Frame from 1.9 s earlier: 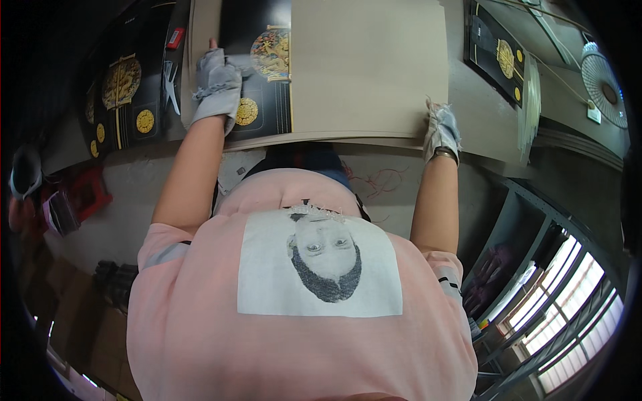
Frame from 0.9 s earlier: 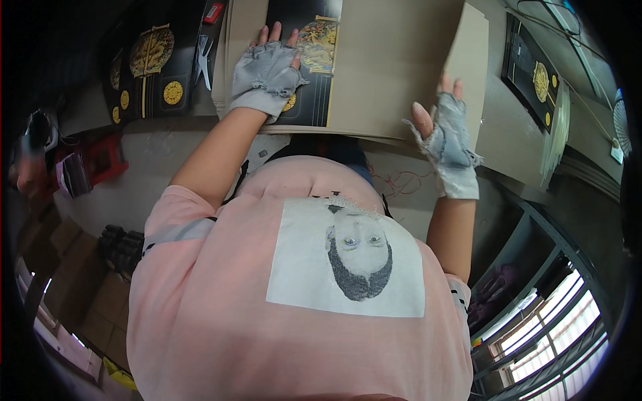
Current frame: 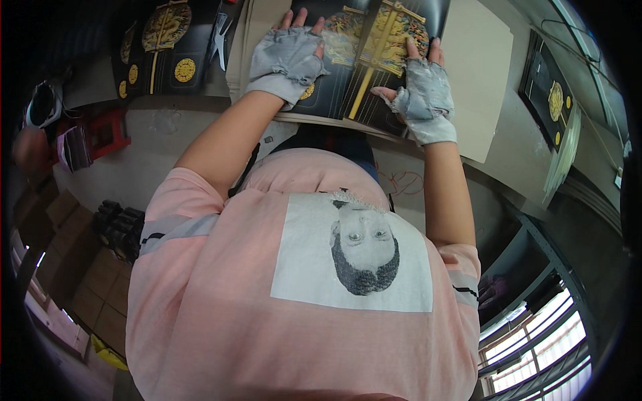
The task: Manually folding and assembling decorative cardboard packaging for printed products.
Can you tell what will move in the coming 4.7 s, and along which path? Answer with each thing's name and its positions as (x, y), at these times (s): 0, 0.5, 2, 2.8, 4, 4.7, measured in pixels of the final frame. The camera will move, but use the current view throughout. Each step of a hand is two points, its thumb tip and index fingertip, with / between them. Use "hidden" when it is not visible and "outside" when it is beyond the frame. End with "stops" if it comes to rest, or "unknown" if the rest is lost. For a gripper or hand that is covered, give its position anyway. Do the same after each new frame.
left hand: (317, 45)/(319, 20) (325, 45)/(319, 16) (350, 19)/outside (355, 95)/(364, 64) (351, 114)/(357, 80) (356, 109)/(359, 76)
right hand: (374, 89)/(412, 37) (369, 95)/(386, 45) (367, 100)/(383, 50) (446, 68)/(464, 57) outside (393, 29)/(406, 0)

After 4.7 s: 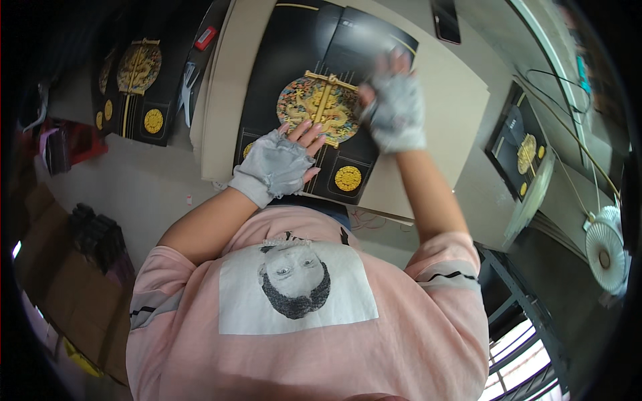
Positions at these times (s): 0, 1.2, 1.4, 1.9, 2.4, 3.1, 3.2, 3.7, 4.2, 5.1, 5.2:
black and gold dragon-print cardboard sheet: (323, 105) (325, 104) (325, 109) (325, 113) (326, 104) (325, 100) (326, 98) (326, 100) (319, 106) (245, 72) (184, 27)
left hand: (312, 171)/(319, 138) (311, 169)/(319, 136) (314, 166)/(324, 132) (309, 167)/(323, 136) (304, 175)/(318, 145) (301, 180)/(313, 149) (303, 178)/(315, 147) (304, 179)/(315, 149) (316, 172)/(325, 140) (274, 170)/(304, 154) (211, 138)/(236, 114)
right hand: (360, 90)/(380, 57) (336, 148)/(356, 111) (324, 194)/(342, 162) (388, 160)/(415, 152) (360, 123)/(398, 108) (402, 19)/(437, 17) (413, 14)/(448, 14) (421, 16)/(445, 5) (352, 158)/(376, 128) (364, 135)/(382, 122) (307, 114)/(319, 80)

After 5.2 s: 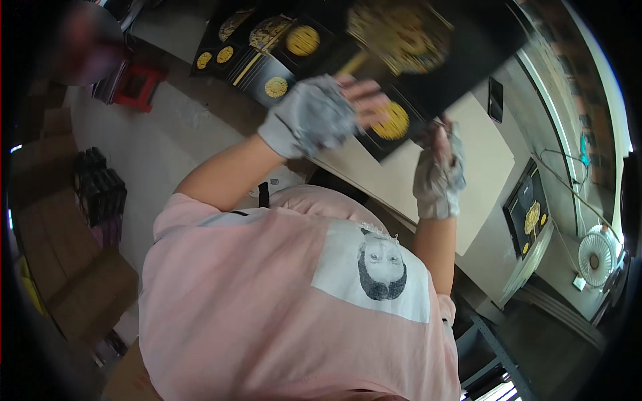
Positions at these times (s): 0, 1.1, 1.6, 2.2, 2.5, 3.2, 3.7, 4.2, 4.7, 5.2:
black and gold dragon-print cardboard sheet: (399, 40) (281, 33) stops
black and gold dragon-print cardboard sheet: (421, 165) (421, 165) (444, 147) (462, 167) (466, 171) (478, 181) (477, 183) (468, 180) (465, 175) (461, 190)
left hand: (349, 120)/(377, 112) (341, 118)/(337, 86) (341, 107)/(335, 88) (381, 109)/(386, 80) (420, 156)/(428, 103) (414, 152)/(423, 103) (412, 145)/(417, 95) (402, 126)/(421, 100) (415, 148)/(431, 126) (378, 193)/(400, 169)
right hand: (431, 130)/(433, 114) (437, 177)/(457, 177) (436, 177)/(455, 177) (436, 178)/(456, 177) (435, 176)/(454, 176) (422, 137)/(419, 134) (418, 133)/(422, 130) (425, 135)/(422, 131) (419, 155)/(423, 153) (417, 149)/(424, 150)

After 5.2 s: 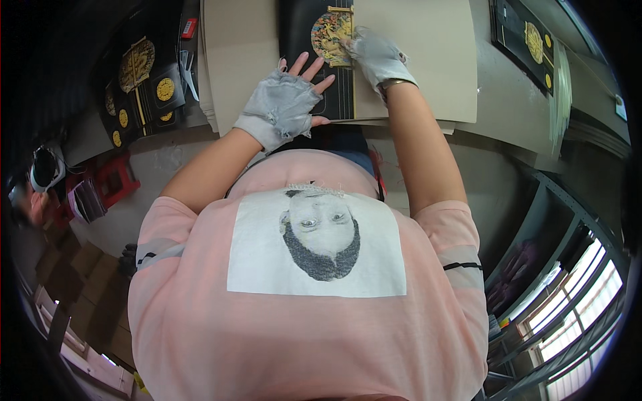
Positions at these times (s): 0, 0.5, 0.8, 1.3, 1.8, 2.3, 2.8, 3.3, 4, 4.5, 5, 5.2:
black and gold dragon-print cardboard sheet: (373, 52) (375, 53) (375, 52) (375, 29) (370, 23) (378, 25) (374, 31) (366, 31) (372, 33) (370, 39) (351, 37) (351, 35)
left hand: (326, 113)/(330, 74) (325, 110)/(329, 74) (326, 111)/(328, 73) (334, 113)/(337, 74) (314, 87)/(293, 47) (312, 92)/(293, 57) (298, 4)/outside outside (292, 90)/(278, 60) (268, 16)/(263, 24) (257, 35)/(239, 18) (258, 38)/(246, 19)
right hand: (340, 40)/(355, 35) (346, 64)/(353, 52) (344, 63)/(352, 52) (353, 69)/(365, 52) (347, 80)/(360, 54) (343, 87)/(357, 58) (339, 97)/(354, 66) (331, 105)/(347, 70) (333, 89)/(349, 58) (348, 82)/(366, 56) (442, 75)/(462, 80) (443, 73)/(463, 79)

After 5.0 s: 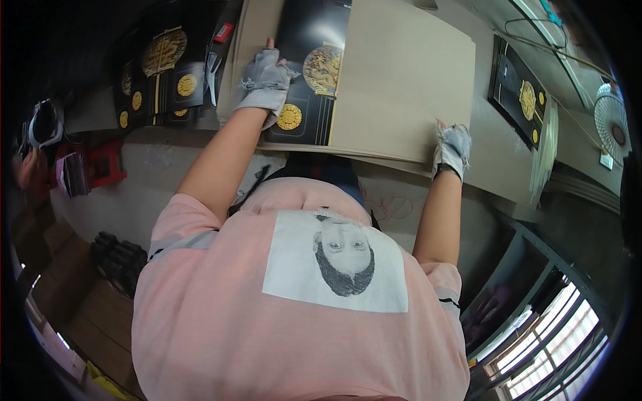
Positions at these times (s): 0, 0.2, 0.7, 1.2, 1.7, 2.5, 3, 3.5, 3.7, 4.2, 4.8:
black and gold dragon-print cardboard sheet: (363, 78) (363, 76) (366, 74) (371, 79) (351, 76) (339, 73) (342, 71) (343, 73) (342, 71) (341, 72) (341, 77)
left hand: (281, 58)/(269, 37) (280, 61)/(274, 40) (274, 40)/(274, 41) (285, 49)/(280, 50) (280, 59)/(278, 41) (303, 74)/(300, 49) (304, 74)/(295, 50) (327, 100)/(333, 74) (329, 105)/(335, 79) (329, 109)/(337, 83) unknown
right hand: (437, 123)/(454, 129) (439, 121)/(455, 128) (443, 122)/(455, 132) (455, 129)/(455, 139) (381, 114)/(412, 78) (347, 103)/(387, 58) (350, 109)/(377, 63) (350, 111)/(375, 66) (351, 112)/(376, 66) (355, 108)/(377, 72) (368, 48)/(382, 23)

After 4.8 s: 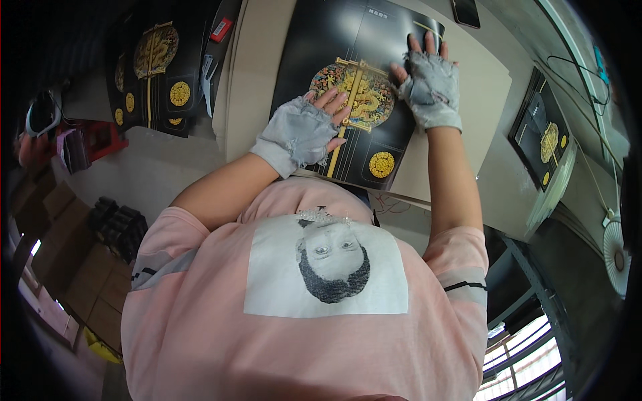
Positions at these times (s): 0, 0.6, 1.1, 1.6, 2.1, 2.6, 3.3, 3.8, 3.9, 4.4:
right hand: (391, 64)/(413, 36) (398, 47)/(417, 12) (341, 204)/(350, 166) (377, 101)/(386, 60) (401, 10)/outside (368, 112)/(377, 63) (351, 184)/(377, 151) (323, 176)/(327, 141) (323, 176)/(328, 142) (327, 171)/(332, 144)

